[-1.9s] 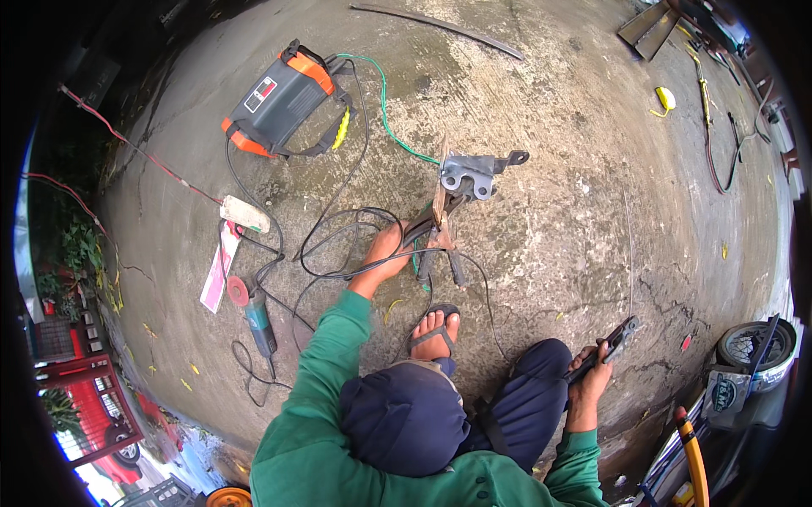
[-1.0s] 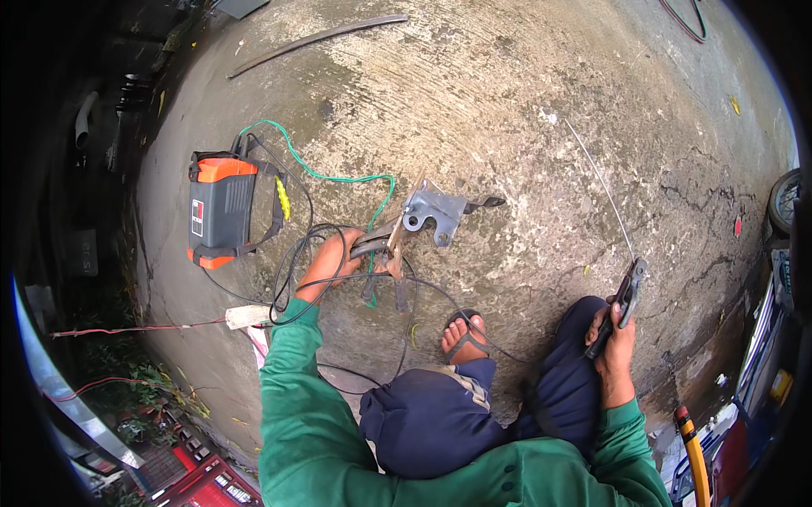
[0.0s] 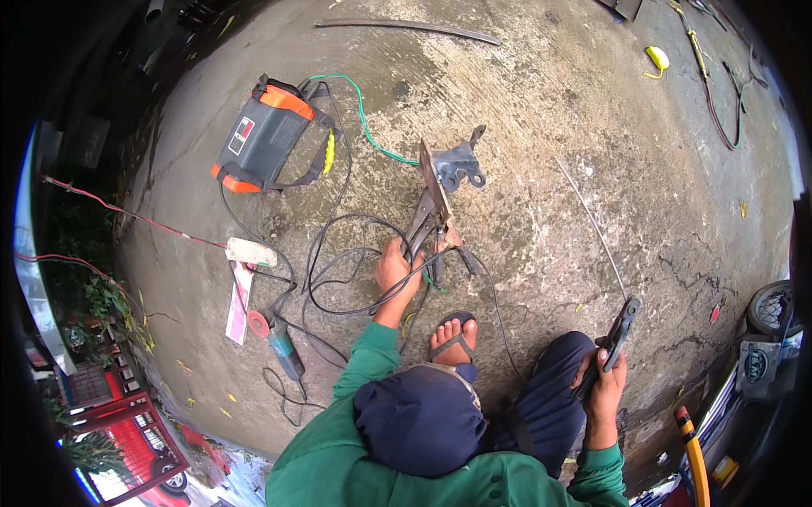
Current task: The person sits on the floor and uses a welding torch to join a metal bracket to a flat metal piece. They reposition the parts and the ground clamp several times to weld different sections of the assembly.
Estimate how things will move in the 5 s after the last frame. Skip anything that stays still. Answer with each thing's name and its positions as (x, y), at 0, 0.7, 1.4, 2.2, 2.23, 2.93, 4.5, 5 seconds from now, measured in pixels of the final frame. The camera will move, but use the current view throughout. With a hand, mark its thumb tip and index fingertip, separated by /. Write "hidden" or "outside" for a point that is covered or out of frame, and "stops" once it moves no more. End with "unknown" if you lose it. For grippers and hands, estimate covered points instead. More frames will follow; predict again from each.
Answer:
metal bracket with rusty plate: (450, 171) (448, 182) (443, 154) (460, 212) (459, 213) (445, 204) (430, 183) (375, 178)
electrode holder with welding rod: (614, 342) (627, 358) (620, 332) (602, 154) (597, 153) (539, 129) hidden (667, 405)
ground clamp with green wire: (450, 247) (448, 267) (435, 282) (430, 303) (429, 302) (422, 277) (385, 263) (336, 267)
locking pliers: (420, 228) (441, 250) (431, 254) (451, 281) (450, 281) (445, 264) (416, 263) (370, 263)
left hand: (421, 253)/(400, 239) (437, 284)/(443, 277) (428, 284)/(441, 255) (455, 311)/(460, 297) (456, 311)/(461, 296) (457, 292)/(446, 281) (446, 275)/(432, 246) (419, 280)/(413, 271)
right hand: (604, 349)/(600, 341) (622, 359)/(617, 353) (608, 332)/(607, 325) (561, 169)/(580, 148) (556, 166)/(576, 146) (501, 158)/(521, 143) unknown

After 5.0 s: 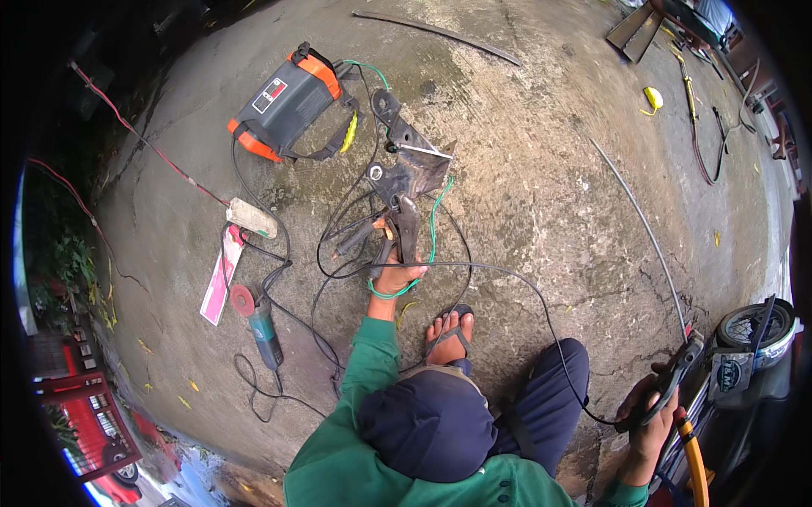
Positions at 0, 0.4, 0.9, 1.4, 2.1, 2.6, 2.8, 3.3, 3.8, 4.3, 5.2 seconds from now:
metal bracket with rusty plate: (409, 158) (409, 171) (448, 180) (464, 178) (460, 157) (488, 150) (501, 152) (507, 161) stops
electrode holder with welding rod: (670, 378) (614, 333) (618, 311) (581, 294) (594, 238) (649, 369) (645, 378) (635, 380) (645, 391) (661, 324) (649, 320)
ground clamp with green wire: (364, 233) (377, 233) (406, 246) (415, 247) (433, 229) (481, 212) (501, 212) (509, 216) stops
locking pliers: (406, 231) (402, 240) (438, 245) (455, 241) (465, 222) (499, 200) (506, 199) (498, 220) (493, 234) stops
left hand: (428, 267)/(422, 259) (421, 284)/(416, 277) (451, 288)/(447, 281) (463, 282)/(458, 271) (464, 261)/(453, 237) (497, 238)/(484, 235) (506, 233)/(492, 231) (493, 243)/(487, 231) (365, 321)/(353, 292) (354, 328)/(349, 327) (443, 224)/(441, 220)
right hand: (659, 392)/(660, 364) (601, 361)/(607, 331) (594, 320)/(599, 313) (575, 289)/(571, 291) (592, 234)/(587, 236) (657, 368)/(641, 363) (653, 381)/(638, 376) (637, 388)/(625, 379) (650, 388)/(641, 379) (663, 319)/(656, 315) (643, 323)/(643, 321)

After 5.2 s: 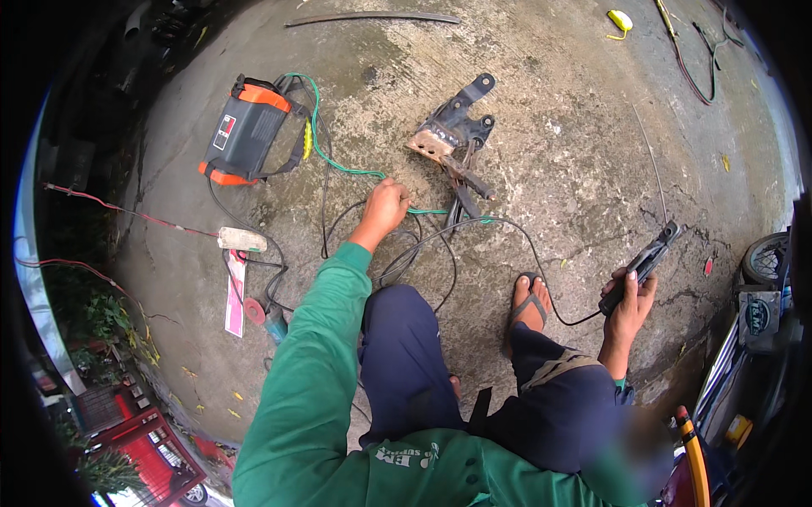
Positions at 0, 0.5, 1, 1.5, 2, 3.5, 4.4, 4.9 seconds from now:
electrode holder with welding rod: (641, 266) (637, 288) (592, 252) (560, 218) (542, 209) (527, 215) (527, 214) (520, 210)
left hand: (407, 203)/(405, 199) (406, 179)/(403, 178) (469, 215)/(454, 217) (478, 215)/(467, 224) (479, 214)/(468, 225) (475, 214)/(466, 222) (474, 213)/(469, 218) (473, 215)/(469, 217)
right hand: (633, 270)/(634, 268) (631, 297)/(629, 293) (593, 285)/(608, 244) (576, 251)/(575, 196) (560, 240)/(556, 191) (544, 246)/(543, 203) (545, 243)/(543, 203) (539, 237)/(536, 197)

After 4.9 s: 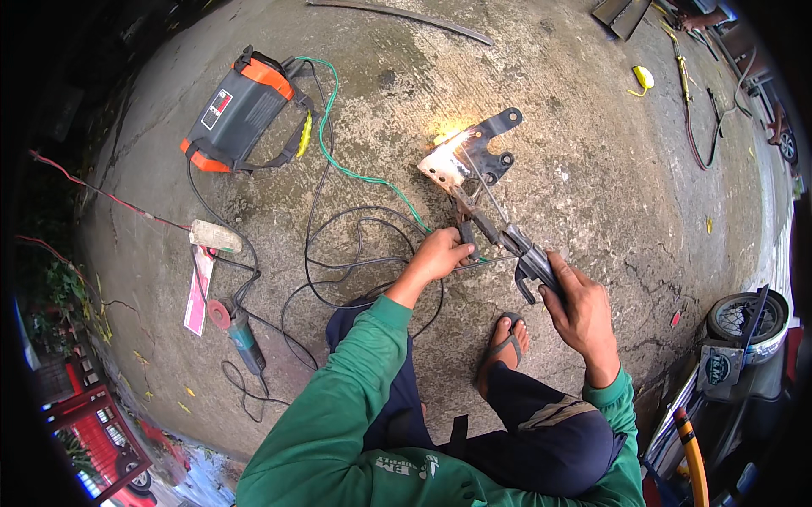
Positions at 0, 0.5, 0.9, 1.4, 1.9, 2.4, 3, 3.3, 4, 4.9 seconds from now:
electrode holder with welding rod: (533, 262) (538, 259) (531, 272) (538, 273) (535, 266) (567, 258) (559, 280) (547, 273) (541, 266) (540, 265)
right hand: (546, 292)/(551, 253) (549, 288)/(556, 252) (546, 298)/(554, 263) (550, 302)/(556, 266) (546, 296)/(552, 259) (563, 274)/(561, 259) (560, 309)/(570, 285) (549, 301)/(558, 275) (544, 292)/(553, 267) (543, 291)/(553, 267)

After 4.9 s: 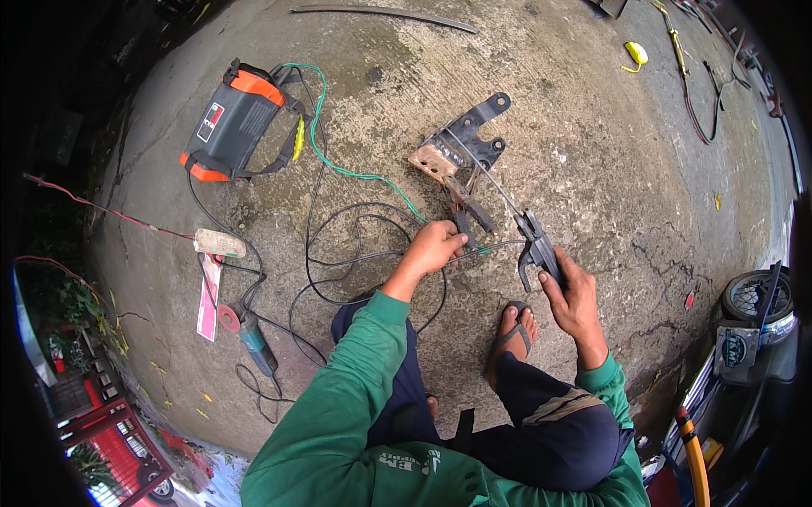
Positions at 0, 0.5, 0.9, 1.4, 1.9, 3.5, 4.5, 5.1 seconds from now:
metal bracket with rusty plate: (457, 142) (457, 142) (457, 142) (457, 142) (457, 142) (457, 142) (456, 144) (437, 138)
electrode holder with welding rod: (539, 250) (540, 250) (537, 249) (519, 258) (565, 244) (701, 425) (656, 409) (657, 411)
ground clamp with green wire: (466, 205) (466, 205) (464, 206) (460, 205) (464, 207) (469, 219) (456, 193) (428, 196)
locking pliers: (458, 203) (458, 203) (458, 203) (458, 203) (458, 203) (458, 203) (465, 182) (449, 205)
left hand: (466, 238)/(460, 242) (466, 238)/(461, 244) (465, 238)/(460, 243) (464, 237)/(460, 241) (463, 236)/(459, 241) (427, 198)/(420, 192) (474, 199)/(457, 207) (440, 202)/(435, 207)
right hand: (544, 276)/(553, 251) (543, 276)/(552, 250) (544, 275)/(551, 248) (539, 277)/(546, 248) (565, 255)/(560, 242) (717, 438)/(696, 389) (666, 420)/(648, 378) (667, 422)/(647, 382)

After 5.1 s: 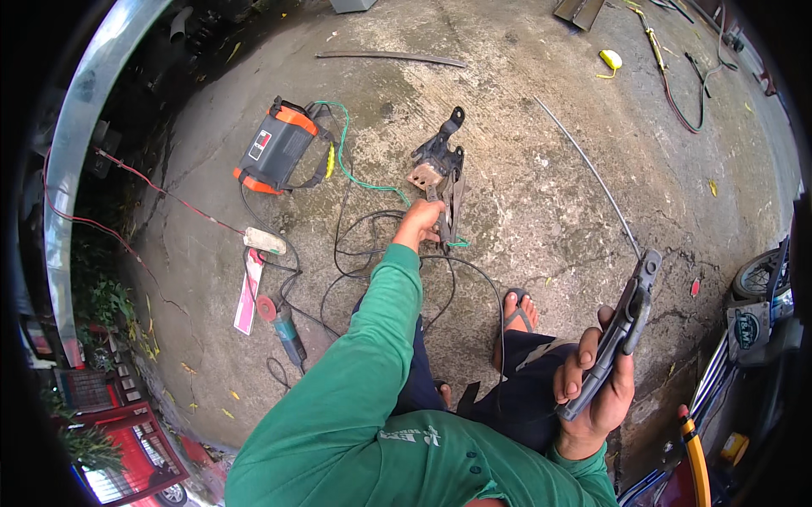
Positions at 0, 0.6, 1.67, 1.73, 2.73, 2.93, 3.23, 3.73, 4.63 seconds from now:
metal bracket with rusty plate: (438, 155) (437, 156) (433, 159) (432, 160) (450, 157) (455, 158) (454, 159) (454, 159) (457, 141)
electrode holder with welding rod: (618, 332) (626, 322) (552, 210) (552, 211) (604, 254) (617, 290) (632, 319) (667, 360) (655, 333)
ground clamp with green wire: (435, 203) (434, 205) (429, 210) (429, 211) (448, 202) (455, 203) (462, 216) (482, 294) (503, 248)
locking pliers: (453, 209) (452, 209) (453, 209) (453, 209) (460, 194) (466, 194) (463, 202) (463, 202) (464, 185)
left hand: (444, 206)/(442, 212) (442, 207)/(437, 214) (434, 216)/(416, 202) (433, 216)/(415, 198) (460, 206)/(450, 218) (471, 212)/(460, 224) (474, 237)/(452, 237) (476, 281)/(456, 274) (460, 225)/(448, 216)
right hand: (631, 342)/(602, 305) (643, 334)/(611, 295) (532, 218)/(544, 220) (533, 219)/(544, 223) (586, 257)/(593, 253) (603, 289)/(610, 282) (631, 312)/(626, 305) (677, 359)/(669, 344) (661, 333)/(654, 319)

